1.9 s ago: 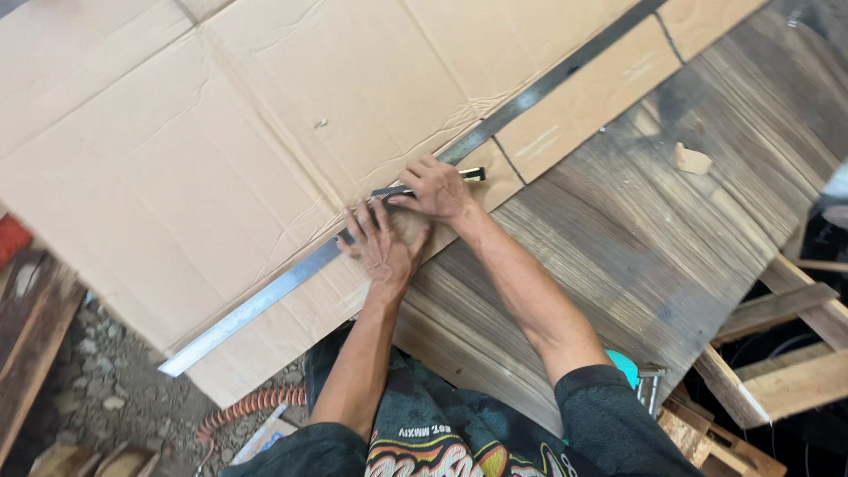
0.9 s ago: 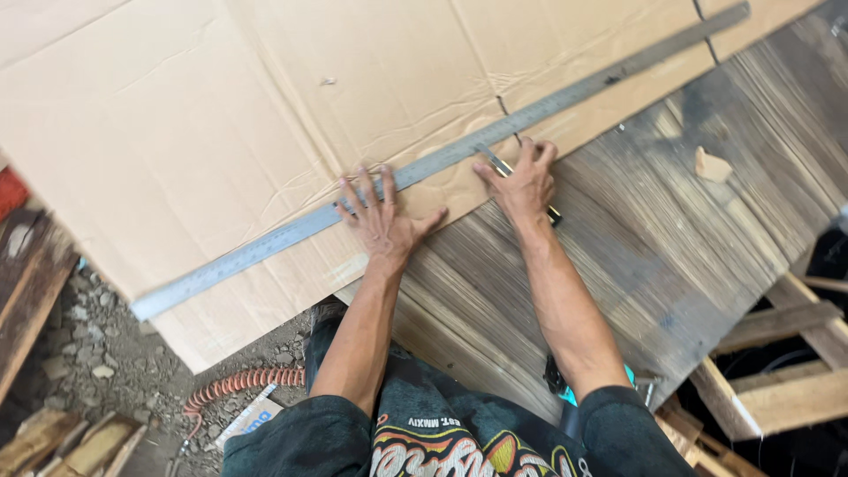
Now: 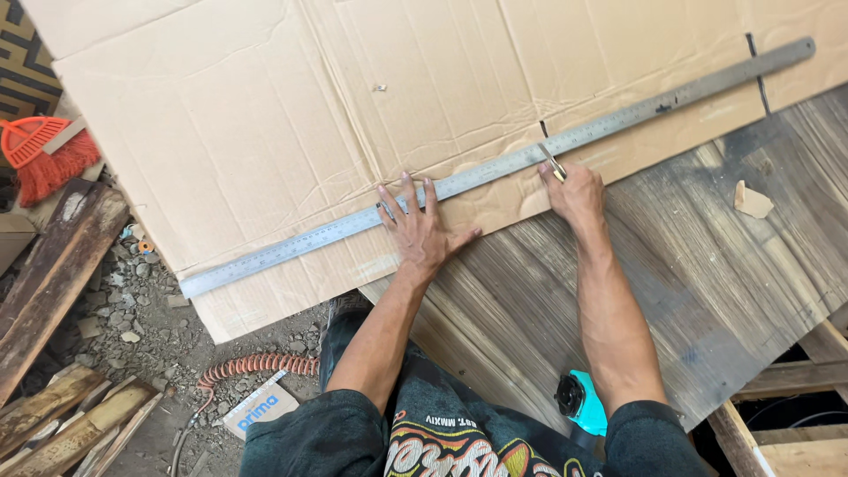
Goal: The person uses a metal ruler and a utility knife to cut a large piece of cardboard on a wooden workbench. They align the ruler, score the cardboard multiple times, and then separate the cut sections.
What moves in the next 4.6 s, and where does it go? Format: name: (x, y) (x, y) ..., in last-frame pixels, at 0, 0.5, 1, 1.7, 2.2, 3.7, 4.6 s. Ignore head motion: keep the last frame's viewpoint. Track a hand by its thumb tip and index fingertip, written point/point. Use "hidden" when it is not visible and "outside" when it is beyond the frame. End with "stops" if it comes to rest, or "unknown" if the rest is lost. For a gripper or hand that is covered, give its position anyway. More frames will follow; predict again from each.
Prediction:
long steel ruler: (501, 167) (520, 200) (526, 225) (507, 196) (472, 178) (569, 222) (601, 223)
yellow and black utility knife: (563, 178) (581, 222) (596, 265) (546, 246) (511, 219) (602, 253) (598, 245)
large flattened cardboard sheet: (424, 66) (496, 83) (555, 106) (538, 88) stops
left hand: (481, 232)/(428, 181) (495, 258)/(457, 194) (504, 278)/(487, 205) (475, 231)/(453, 164) (448, 199)/(429, 148) (528, 219)/(539, 210) (556, 212)/(563, 211)
right hand: (547, 171)/(559, 191) (565, 210)/(574, 232) (581, 251)/(587, 276) (514, 228)/(536, 200) (483, 198)/(497, 178) (572, 232)/(593, 220) (574, 227)/(587, 213)

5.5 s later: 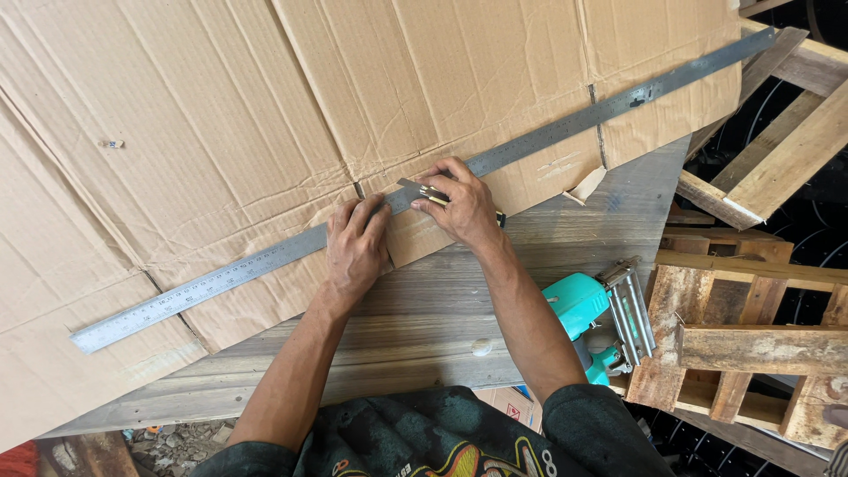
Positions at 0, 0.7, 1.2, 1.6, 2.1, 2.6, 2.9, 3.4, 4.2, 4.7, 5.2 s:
long steel ruler: (429, 187) (430, 186) (425, 187) (423, 188) (422, 189) (421, 190) (420, 191) (416, 190) (414, 191) (421, 196) (376, 227)
yellow and black utility knife: (450, 201) (465, 212) (466, 212) (465, 212) (463, 214) (463, 214) (462, 215) (459, 210) (462, 210) (401, 211) (240, 280)
left hand: (380, 219)/(389, 210) (382, 217)/(390, 209) (383, 215)/(390, 208) (383, 216)/(390, 209) (382, 216)/(390, 209) (381, 216)/(390, 209) (382, 217)/(390, 209) (383, 216)/(389, 209) (381, 218)/(388, 208) (277, 272)/(249, 255) (173, 319)/(119, 317)
right hand: (414, 203)/(417, 182) (427, 199)/(437, 172) (426, 199)/(434, 174) (426, 201)/(433, 176) (424, 200)/(432, 177) (424, 199)/(431, 175) (423, 199)/(431, 176) (422, 197)/(433, 175) (421, 197)/(431, 175) (371, 205)/(371, 181) (204, 297)/(186, 274)

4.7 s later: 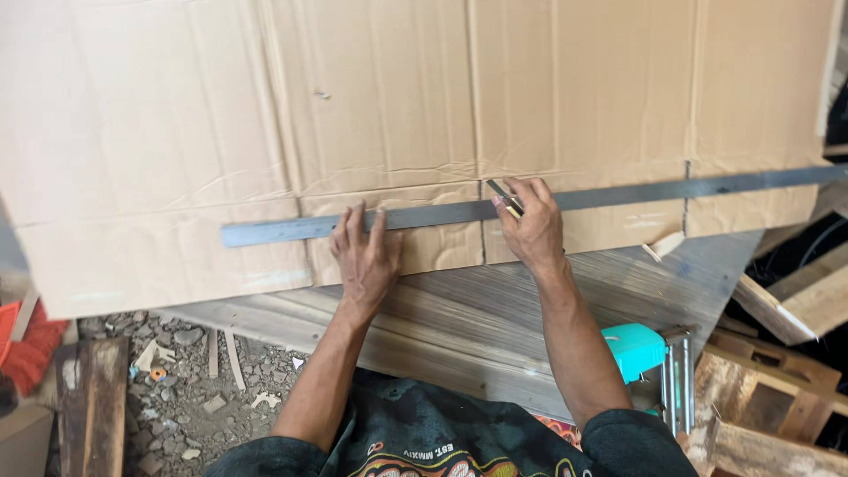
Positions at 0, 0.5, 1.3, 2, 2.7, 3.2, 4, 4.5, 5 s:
long steel ruler: (543, 203) (509, 212) (474, 210) (478, 209) (495, 209) (532, 195) (547, 200) stops
yellow and black utility knife: (519, 212) (371, 228) (348, 233) (347, 232) (369, 230) (534, 235) (582, 226) (579, 238) (588, 232)
left hand: (397, 233)/(384, 210) (304, 244)/(260, 230) (301, 243)/(261, 232) (301, 243)/(261, 233) (306, 243)/(263, 231) (479, 242)/(469, 211) (504, 212)/(505, 207) stops
right hand: (495, 200)/(503, 181) (337, 233)/(332, 210) (314, 235)/(311, 220) (314, 236)/(310, 222) (333, 234)/(330, 218) (514, 220)/(511, 208) (556, 211)/(560, 193) (555, 216)/(553, 204) (565, 214)/(565, 200)

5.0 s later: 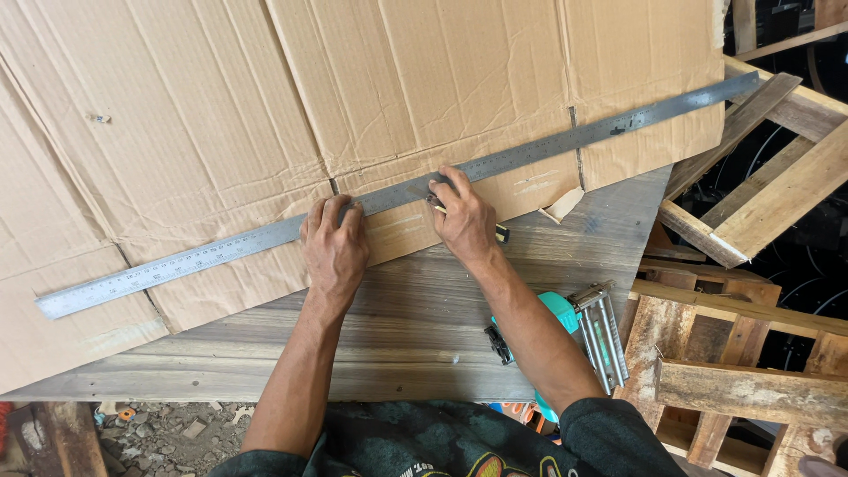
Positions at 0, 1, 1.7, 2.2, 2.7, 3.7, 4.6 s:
long steel ruler: (405, 192) (379, 207) (302, 231) (303, 230) (308, 228) (308, 229) (277, 241)
yellow and black utility knife: (461, 217) (280, 248) (133, 269) (136, 262) (138, 260) (155, 255) (8, 195)
left hand: (358, 215)/(360, 209) (188, 270)/(148, 269) (132, 294)/(89, 293) stops
right hand: (434, 202)/(430, 187) (253, 256)/(254, 238) (91, 285)/(88, 278) (98, 281)/(103, 275) (110, 278)/(102, 275) (135, 278)/(120, 269) (41, 277)/(46, 255)

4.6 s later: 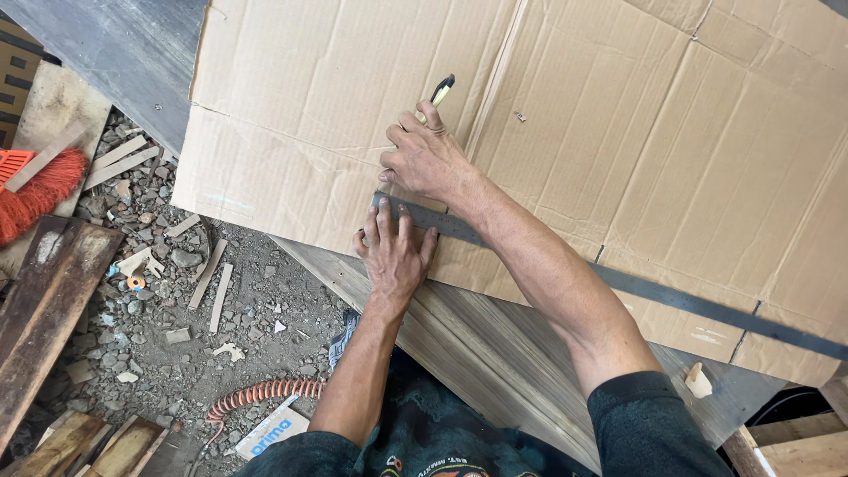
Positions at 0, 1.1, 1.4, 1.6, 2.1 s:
yellow and black utility knife: (423, 115) (408, 106) (408, 104) (410, 101) (445, 118)
right hand: (383, 177)/(395, 165) (379, 182)/(390, 164) (379, 181)/(392, 162) (378, 180)/(392, 160) (388, 156)/(403, 150)

